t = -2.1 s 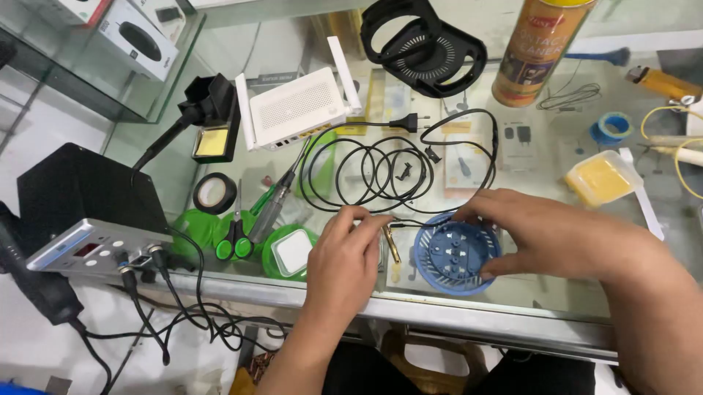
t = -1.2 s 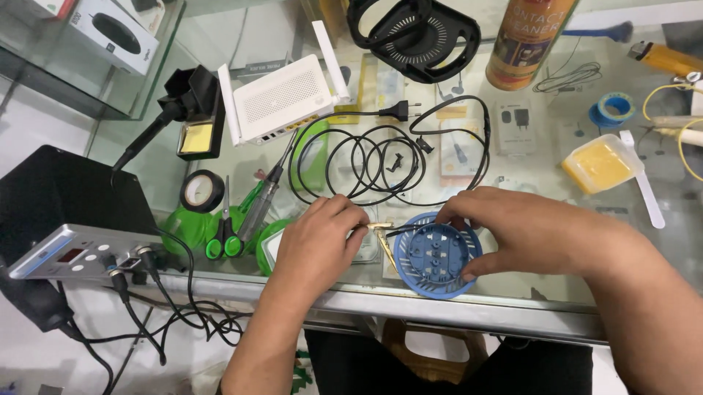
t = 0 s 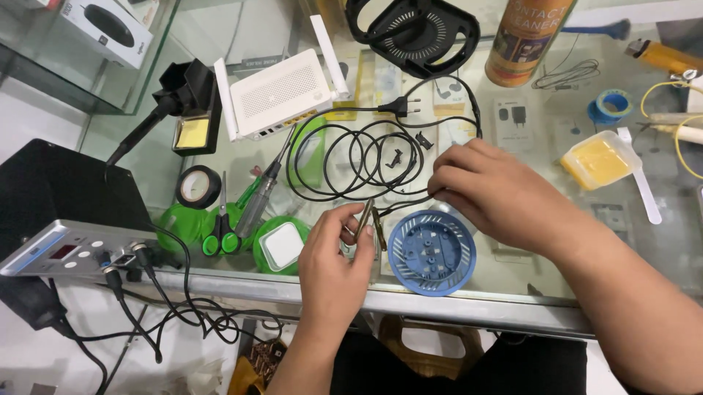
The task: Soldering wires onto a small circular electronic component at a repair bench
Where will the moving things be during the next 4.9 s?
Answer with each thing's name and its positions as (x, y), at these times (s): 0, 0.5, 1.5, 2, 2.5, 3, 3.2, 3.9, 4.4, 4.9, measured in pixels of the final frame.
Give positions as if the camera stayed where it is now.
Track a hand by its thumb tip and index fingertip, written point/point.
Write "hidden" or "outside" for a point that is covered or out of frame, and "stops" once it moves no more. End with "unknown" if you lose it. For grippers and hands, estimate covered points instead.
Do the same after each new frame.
round blue plastic housing: (432, 252) (432, 252) (428, 253) (429, 254) (418, 252) (402, 252) (403, 250) (398, 241) stops
black power cord with brass contacts: (384, 156) (389, 155) (383, 158) (380, 159) (377, 162) (370, 158) (369, 155) (364, 149) (366, 153) (371, 154)
left hand: (364, 228)/(359, 208) (442, 283)/(431, 258) (393, 288)/(396, 244) (465, 296)/(392, 237) (410, 283)/(389, 206) (406, 294)/(369, 205) (406, 285)/(374, 207) (404, 272)/(370, 208) (398, 237)/(389, 230) (395, 219)/(394, 215)
right hand: (436, 195)/(435, 191) (482, 192)/(474, 194) (442, 251)/(424, 246) (495, 242)/(472, 229) (481, 268)/(461, 255) (413, 238)/(397, 235) (401, 254)/(396, 249) (401, 241)/(396, 231) (411, 212)/(405, 205) (416, 212)/(410, 204)

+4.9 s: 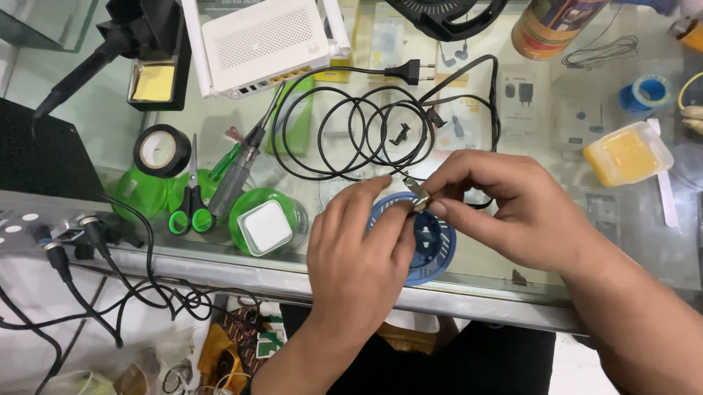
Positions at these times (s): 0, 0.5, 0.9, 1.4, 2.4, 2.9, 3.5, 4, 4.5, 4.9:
round blue plastic housing: (410, 239) (409, 239) (409, 239) (411, 239) (406, 245) (410, 245) (413, 255) stops
left hand: (406, 210)/(406, 205) (403, 237)/(403, 235) (404, 226)/(400, 233) (394, 227)/(403, 235) (403, 277)/(384, 247) (403, 278)/(386, 243) (405, 251)/(396, 242) (404, 252)/(392, 244) (366, 254)/(365, 240) (407, 290)/(390, 245)
right hand: (434, 205)/(427, 195) (423, 220)/(414, 212) (420, 218)/(411, 211) (419, 219)/(411, 209) (422, 250)/(407, 246) (422, 247)/(406, 241) (425, 245)/(413, 241) (430, 254)/(421, 253) (427, 261)/(414, 250) (420, 262)/(416, 251)

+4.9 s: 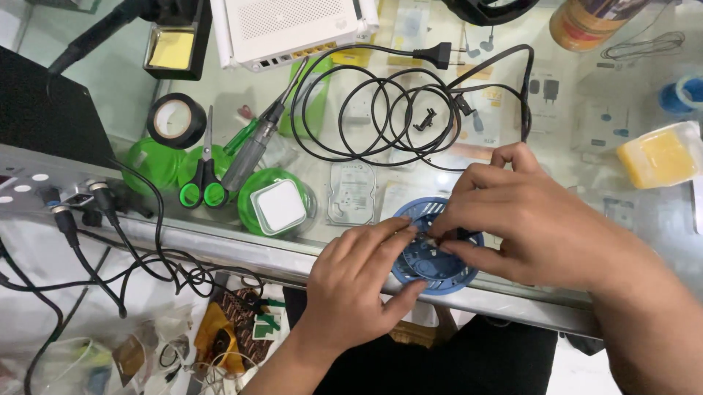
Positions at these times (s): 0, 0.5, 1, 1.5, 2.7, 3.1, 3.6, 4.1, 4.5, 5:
round blue plastic housing: (436, 246) (432, 242) (435, 238) (435, 234) (440, 232) (440, 238) (436, 239) (432, 242) stops
left hand: (427, 277)/(412, 230) (431, 273)/(404, 219) (434, 269)/(404, 216) (436, 267)/(407, 215) (439, 263)/(408, 217) (464, 281)/(444, 242) (464, 270)/(442, 237) (460, 270)/(441, 241) (467, 271)/(442, 261) (453, 279)/(437, 258)
right hand: (443, 250)/(439, 238) (443, 253)/(430, 237) (428, 252)/(451, 249) (431, 248)/(458, 251) (473, 229)/(446, 203) (482, 235)/(455, 217) (477, 258)/(460, 222) (475, 256)/(459, 221) (475, 253)/(457, 223) (486, 251)/(459, 225)

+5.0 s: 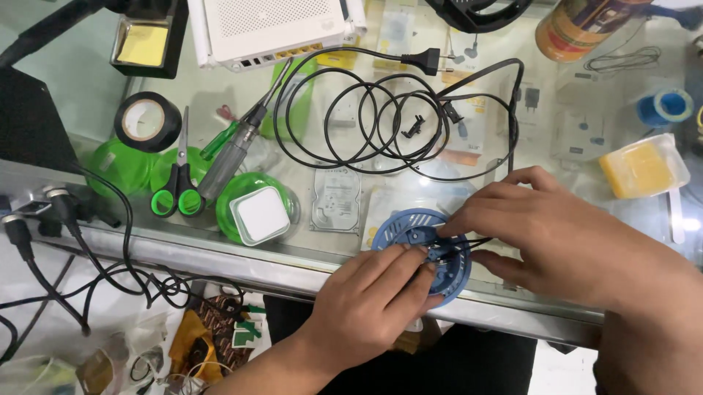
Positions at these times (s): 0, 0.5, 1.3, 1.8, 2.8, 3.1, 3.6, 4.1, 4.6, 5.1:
left hand: (445, 292)/(428, 270) (444, 294)/(426, 269) (436, 288)/(398, 240) (436, 290)/(408, 247) (461, 287)/(425, 240) (461, 289)/(426, 242) (454, 288)/(428, 243) (463, 299)/(423, 235) (457, 280)/(426, 244) (459, 300)/(414, 250)
right hand: (476, 261)/(449, 235) (477, 250)/(468, 243) (468, 249)/(463, 249) (473, 249)/(460, 248) (471, 251)/(460, 248) (469, 249)/(462, 246) (471, 248)/(463, 247) (469, 249)/(460, 244) (470, 248)/(459, 241) (459, 249)/(443, 240)

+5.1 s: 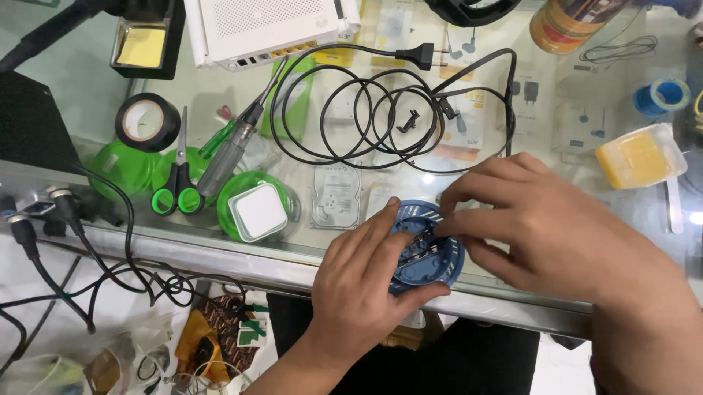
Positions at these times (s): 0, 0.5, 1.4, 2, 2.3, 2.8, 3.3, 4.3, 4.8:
round blue plastic housing: (416, 248) (418, 251) (416, 257) (418, 259) (417, 258) (415, 259) (418, 260) (411, 268) (416, 258)
left hand: (453, 291)/(408, 242) (444, 299)/(406, 247) (378, 253)/(392, 255) (377, 254)/(392, 255) (365, 267)/(393, 256) (379, 254)/(392, 253) (385, 271)/(396, 254) (354, 234)/(382, 230) (379, 259)/(400, 249)
right hand: (453, 241)/(437, 233) (444, 262)/(431, 240) (442, 256)/(433, 240) (462, 241)/(427, 234) (457, 246)/(425, 237) (456, 260)/(428, 248) (452, 263)/(428, 249) outside/(525, 80) (468, 262)/(427, 248)

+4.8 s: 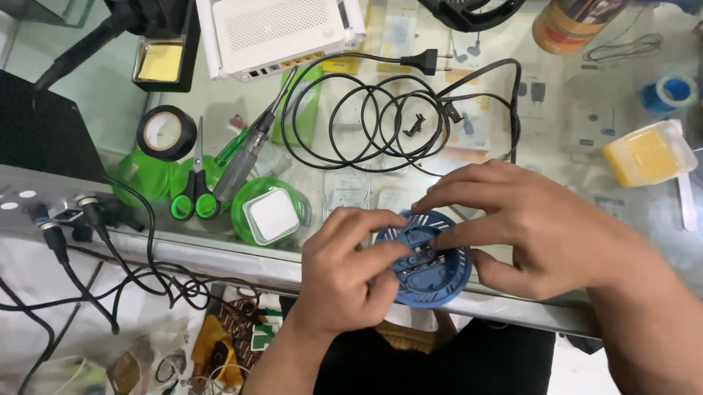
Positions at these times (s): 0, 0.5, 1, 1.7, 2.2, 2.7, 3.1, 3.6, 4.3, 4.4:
left hand: (387, 258)/(408, 249) (409, 258)/(415, 252) (395, 254)/(420, 245) (398, 250)/(428, 242) (400, 250)/(431, 242) (388, 236)/(408, 221) (390, 236)/(410, 219) (364, 225)/(380, 223) (359, 218)/(374, 224) (359, 218)/(374, 224)
right hand: (474, 261)/(434, 248) (451, 265)/(438, 251) (471, 255)/(448, 244) (467, 252)/(445, 240) (465, 252)/(445, 240) (480, 233)/(462, 226) (482, 241)/(468, 232) (495, 219)/(475, 215) (492, 210)/(474, 205) (488, 213)/(473, 206)

